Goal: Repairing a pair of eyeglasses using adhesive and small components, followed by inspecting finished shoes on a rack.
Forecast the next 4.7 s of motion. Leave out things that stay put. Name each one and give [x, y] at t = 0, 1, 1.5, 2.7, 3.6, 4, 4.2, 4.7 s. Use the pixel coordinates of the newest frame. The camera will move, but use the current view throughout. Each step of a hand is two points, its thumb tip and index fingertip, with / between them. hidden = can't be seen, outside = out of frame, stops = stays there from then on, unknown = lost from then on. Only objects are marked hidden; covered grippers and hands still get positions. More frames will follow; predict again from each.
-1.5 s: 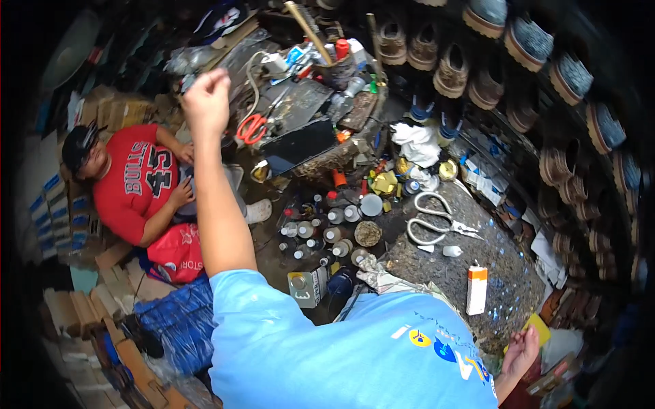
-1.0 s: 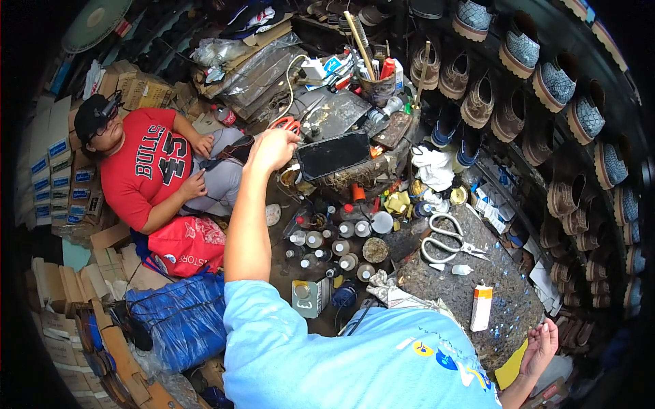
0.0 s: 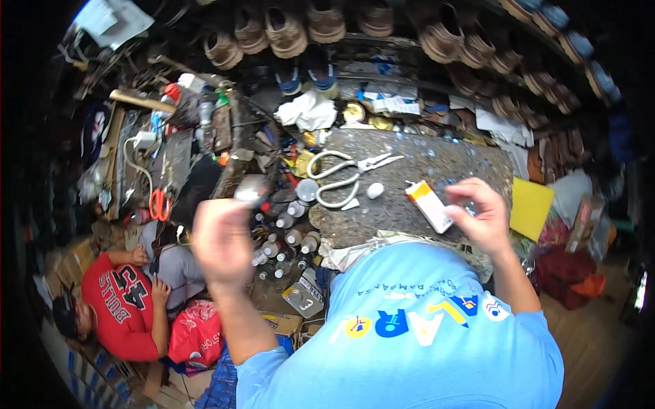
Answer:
small white glue bottle: [376, 190] [380, 189] [363, 197] [361, 189] [364, 191] stops
small round silver tin: [252, 191] [416, 197] [400, 190] [389, 183] stops
left hand: [236, 207]/[244, 206] [376, 198]/[371, 165] [360, 203]/[348, 175] [353, 197]/[356, 180] [353, 201]/[357, 183] [353, 203]/[357, 183] [354, 202]/[359, 182] [359, 200]/[363, 183]
right hand: [447, 213]/[449, 193] [417, 216]/[422, 191] [403, 208]/[405, 162] [396, 199]/[396, 154] [420, 140]/[419, 138] [412, 155]/[412, 147] [384, 197]/[384, 162] [380, 196]/[382, 149]

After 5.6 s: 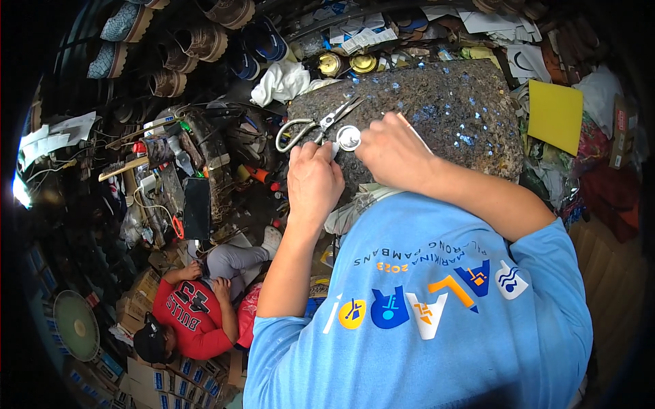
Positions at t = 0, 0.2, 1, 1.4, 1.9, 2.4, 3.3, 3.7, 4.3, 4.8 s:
small white glue bottle: [334, 151] [335, 151] [333, 151] [325, 158] [324, 167] [328, 175] [332, 185] [332, 186] [350, 183] [361, 183]
left hand: [330, 164]/[330, 145] [330, 164]/[330, 145] [330, 163]/[329, 144] [325, 169]/[320, 150] [329, 172]/[317, 159] [334, 182]/[322, 171] [339, 189]/[326, 177] [339, 190]/[327, 179] [354, 189]/[343, 175] [367, 190]/[355, 173]
right hand: [369, 158]/[373, 156] [365, 168]/[369, 169] [365, 161]/[370, 161] [364, 159]/[370, 159] [372, 156]/[376, 153] [372, 155]/[378, 152] [368, 157]/[375, 152] [372, 160]/[375, 153] [376, 143]/[371, 133] [377, 150]/[368, 140]

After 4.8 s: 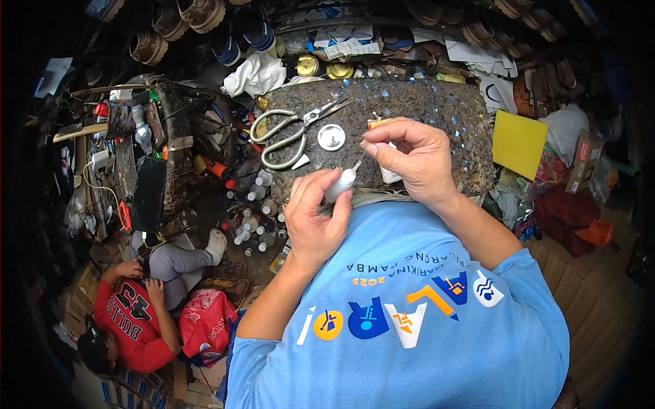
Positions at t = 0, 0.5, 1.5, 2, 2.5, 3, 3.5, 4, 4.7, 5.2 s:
small white glue bottle: [341, 183] [340, 184] [339, 186] [341, 186] [345, 169] [341, 176] [340, 183] [334, 181] stops
thin metal pin: [363, 152] [362, 155] [361, 154] [362, 153] [359, 155] [353, 151] [346, 148] [345, 143] [326, 168] [327, 174]
left hand: [345, 191]/[337, 172] [345, 192]/[337, 173] [342, 194]/[335, 175] [342, 194]/[337, 175] [348, 176]/[343, 157] [345, 183]/[340, 163] [347, 192]/[340, 173] [344, 192]/[331, 168] [301, 157]/[302, 141] [321, 170]/[317, 163]
right hand: [370, 149]/[363, 137] [368, 156]/[364, 146] [366, 151]/[363, 142] [362, 147]/[361, 141] [369, 152]/[365, 145] [363, 153]/[352, 124] [354, 135]/[345, 106] [354, 128]/[343, 103] [324, 155]/[307, 110] [326, 168]/[311, 101]

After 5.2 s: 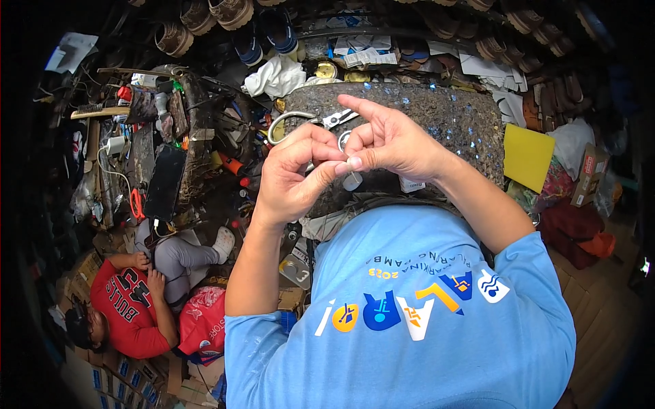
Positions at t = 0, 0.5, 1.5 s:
left hand: [345, 168]/[342, 160] [344, 173]/[339, 170] [339, 194]/[332, 196]
right hand: [351, 165]/[337, 104] [353, 162]/[335, 110] [360, 192]/[355, 178]

